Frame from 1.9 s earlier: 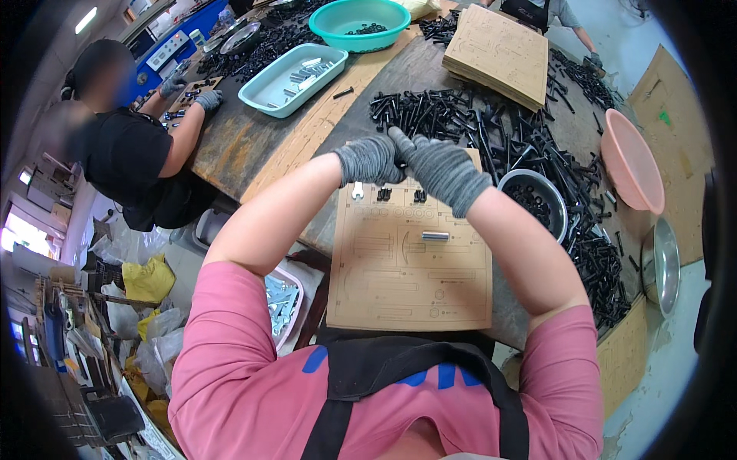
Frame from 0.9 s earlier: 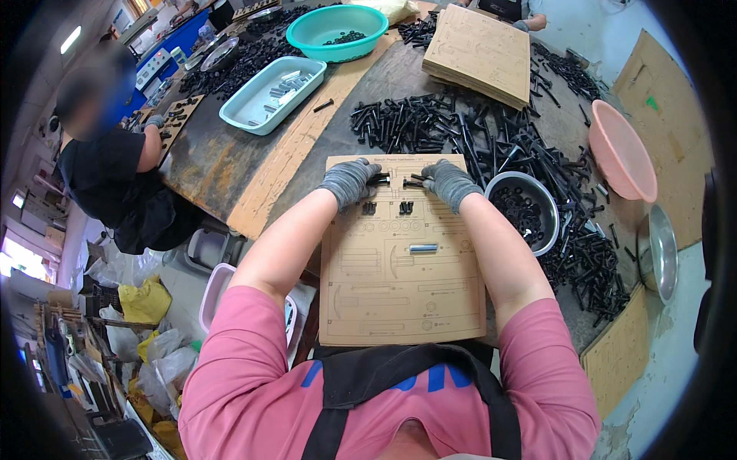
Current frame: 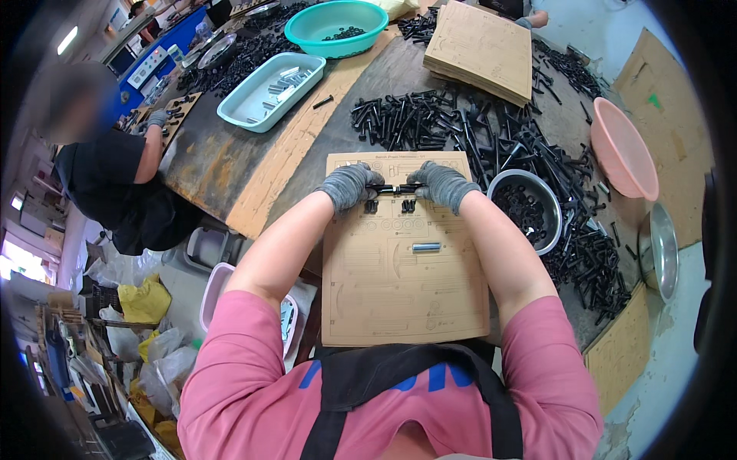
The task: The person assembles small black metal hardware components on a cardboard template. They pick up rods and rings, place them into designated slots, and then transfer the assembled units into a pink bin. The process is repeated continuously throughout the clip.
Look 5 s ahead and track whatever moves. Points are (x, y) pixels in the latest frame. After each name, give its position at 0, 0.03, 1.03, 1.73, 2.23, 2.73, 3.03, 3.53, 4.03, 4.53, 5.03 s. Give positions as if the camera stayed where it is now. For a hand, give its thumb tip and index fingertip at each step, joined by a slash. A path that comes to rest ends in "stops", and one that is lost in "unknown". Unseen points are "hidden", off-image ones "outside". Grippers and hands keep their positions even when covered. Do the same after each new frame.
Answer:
black T-head bolt: hidden hidden hidden hidden hidden hidden (495, 277) (414, 261) stops
black T-head bolt: hidden hidden hidden hidden hidden hidden (494, 286) (508, 278) (505, 297) (417, 297) (358, 296)
left hand: (372, 195)/(380, 182) (373, 195)/(380, 181) (314, 294)/(309, 271) (282, 269)/(276, 254) (300, 282)/(295, 265) (333, 268)/(328, 247) (430, 281)/(437, 257) (398, 278)/(397, 262) (398, 264)/(396, 247) (380, 312)/(385, 294) (331, 315)/(333, 283)
right hand: (418, 194)/(410, 179) (419, 191)/(411, 176) (474, 284)/(468, 270) (558, 195)/(564, 182) (537, 173)/(542, 165) (589, 169)/(586, 163) (514, 278)/(497, 262) (516, 264)/(504, 250) (523, 280)/(512, 268) (438, 292)/(423, 273) (398, 297)/(399, 287)

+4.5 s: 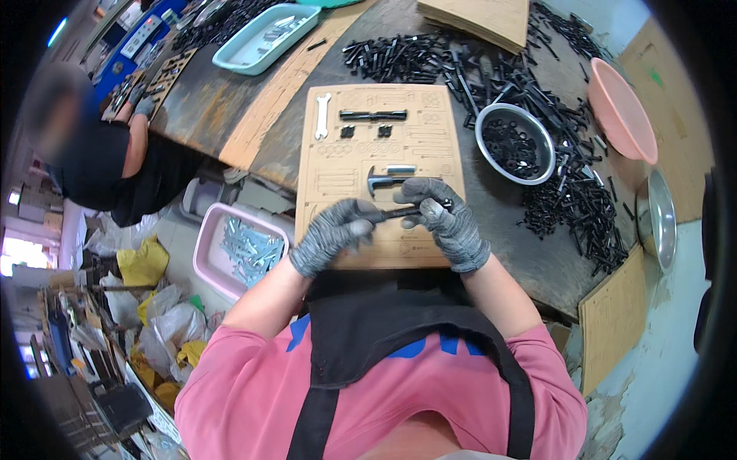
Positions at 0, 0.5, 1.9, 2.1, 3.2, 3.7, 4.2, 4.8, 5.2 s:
black T-head bolt: (403, 212) (347, 220) stops
pair of black bolts: hidden hidden hidden hidden hidden hidden (435, 166) (425, 134) (432, 135)
left hand: (366, 227)/(372, 214) (318, 241)/(321, 207) (308, 171)/(309, 157) (345, 181)/(345, 175) (374, 202)/(379, 192) (406, 200)/(412, 177) (434, 169)/(436, 158) (405, 131)/(425, 127) (422, 140)/(424, 129)
right hand: (423, 202)/(410, 188) (387, 223)/(388, 214) (500, 239)/(501, 228) (546, 243)/(551, 231) (570, 210)/(569, 195) (555, 195)/(558, 185) (447, 182)/(444, 166) (438, 160)/(435, 151) (455, 201)/(454, 185)

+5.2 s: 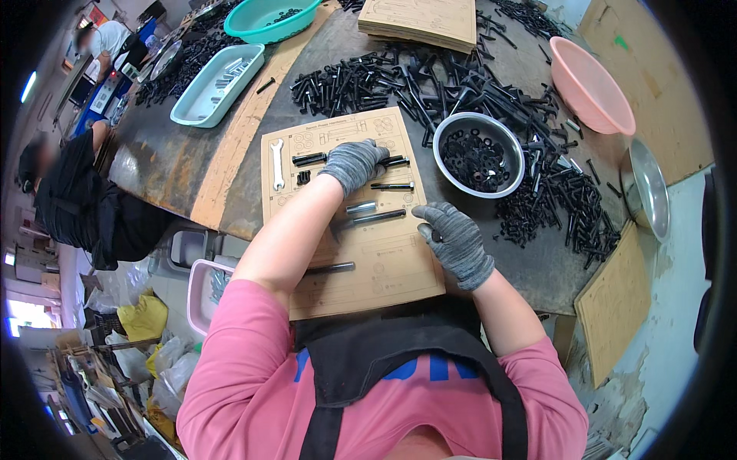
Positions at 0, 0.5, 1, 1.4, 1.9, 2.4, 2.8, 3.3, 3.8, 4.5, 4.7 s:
printed cardboard template: (349, 212) (349, 212) (349, 212) (349, 212) (349, 212) (349, 212) (343, 213) (336, 214) (268, 227) (200, 216) (182, 216)
black hex bolt: hidden (462, 249) (467, 250) (366, 271) (325, 300) (329, 296) (150, 257) stops
left hand: (382, 168)/(384, 156) (381, 169)/(380, 149) (384, 185)/(383, 178) (306, 217)/(301, 199) (315, 302)/(312, 286) (313, 300)/(310, 285) (278, 299)/(275, 286) (276, 292)/(279, 292) (219, 281)/(223, 277) (190, 270)/(194, 265) (198, 270)/(203, 264)
right hand: (422, 230)/(418, 214) (442, 240)/(437, 225) (442, 248)/(444, 229) (377, 273)/(375, 263) (359, 290)/(363, 281) (382, 276)/(381, 269) (440, 239)/(436, 221) (434, 242)/(423, 224) (374, 253)/(364, 233) (271, 219)/(261, 215) (246, 225)/(242, 219)

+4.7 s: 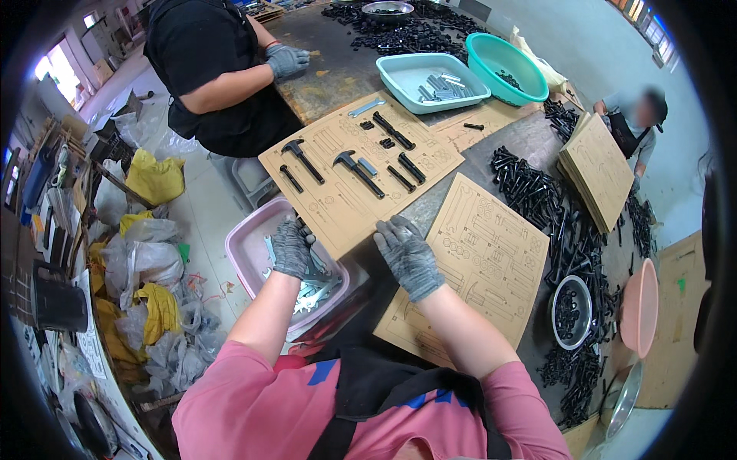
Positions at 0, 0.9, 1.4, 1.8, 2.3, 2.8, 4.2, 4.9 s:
printed cardboard template: (359, 170) (425, 94) stops
black T-head bolt: hidden hidden hidden hidden (582, 321) (580, 332) (513, 355) (474, 295)
left hand: (292, 212)/(301, 211) (450, 294)/(458, 267) (490, 299)/(502, 275) (488, 299)/(500, 276) (488, 299)/(500, 276) (488, 298)/(499, 276) (514, 372)/(505, 376) (468, 298)/(474, 289)
right hand: (402, 230)/(395, 219) (487, 334)/(481, 323) (581, 350)/(588, 345) (575, 313)/(578, 306) (582, 334)/(589, 327) (581, 355)/(586, 350) (541, 361)/(534, 334) (541, 345)/(541, 330)

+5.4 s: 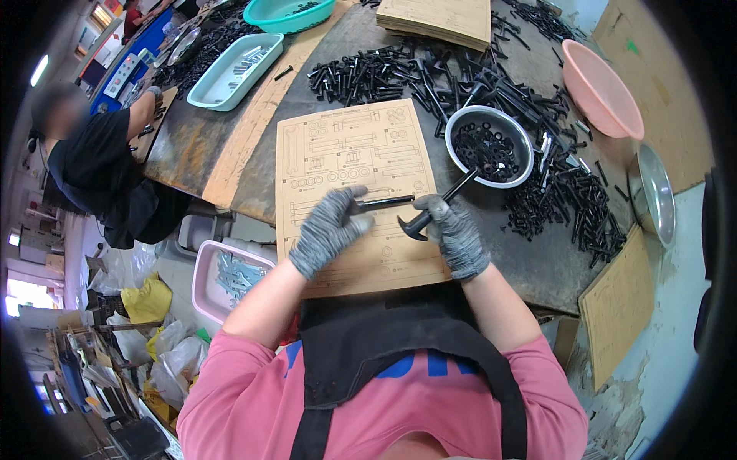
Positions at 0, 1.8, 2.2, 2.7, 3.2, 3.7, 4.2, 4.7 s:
black T-head bolt: (436, 205) (328, 250) stops
silver metal sleeve: hidden (547, 148) (544, 144) (476, 158) (370, 186) (376, 191) stops
left hand: (371, 224)/(363, 192) (315, 196)/(312, 189) (312, 197)/(311, 193) (320, 199)/(315, 195) (324, 198)/(321, 194) (324, 198)/(320, 194) (317, 197)/(316, 190) (342, 213)/(344, 207)
right hand: (432, 201)/(417, 208) (567, 201)/(570, 191) (546, 148)/(546, 141) (539, 129)/(548, 114) (378, 188)/(377, 178) (397, 188)/(393, 176) (547, 235)/(549, 226) (589, 244)/(590, 210)

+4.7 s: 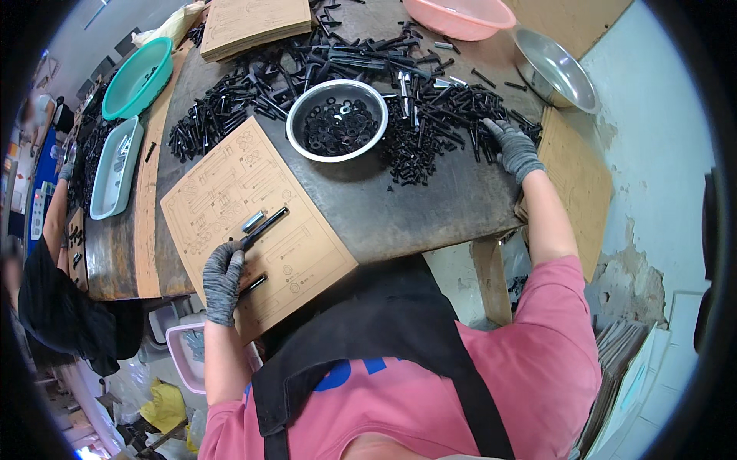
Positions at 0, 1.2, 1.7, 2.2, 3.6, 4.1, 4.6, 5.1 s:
pair of black bolts: hidden hidden (329, 184) (269, 166) (258, 170) (266, 169) stops
black hex bolt: hidden hidden (339, 210) (283, 183) (269, 187) (269, 187) (276, 183) (276, 181)
black hex bolt: hidden hidden (357, 207) (310, 184) (408, 181) (409, 179) (406, 181) (293, 278)
left hand: (240, 254)/(240, 248) (250, 253)/(252, 245) (344, 224)/(329, 167) (265, 184)/(264, 171) (254, 183)/(250, 167) (257, 178)/(250, 165) (267, 196)/(268, 185) (226, 213)/(223, 199)
right hand: (503, 152)/(486, 119) (499, 113)/(497, 107) (340, 185)/(331, 172) (291, 159)/(284, 148) (421, 173)/(417, 163) (426, 175)/(423, 164) (421, 171)/(419, 162) (299, 281)/(296, 272)

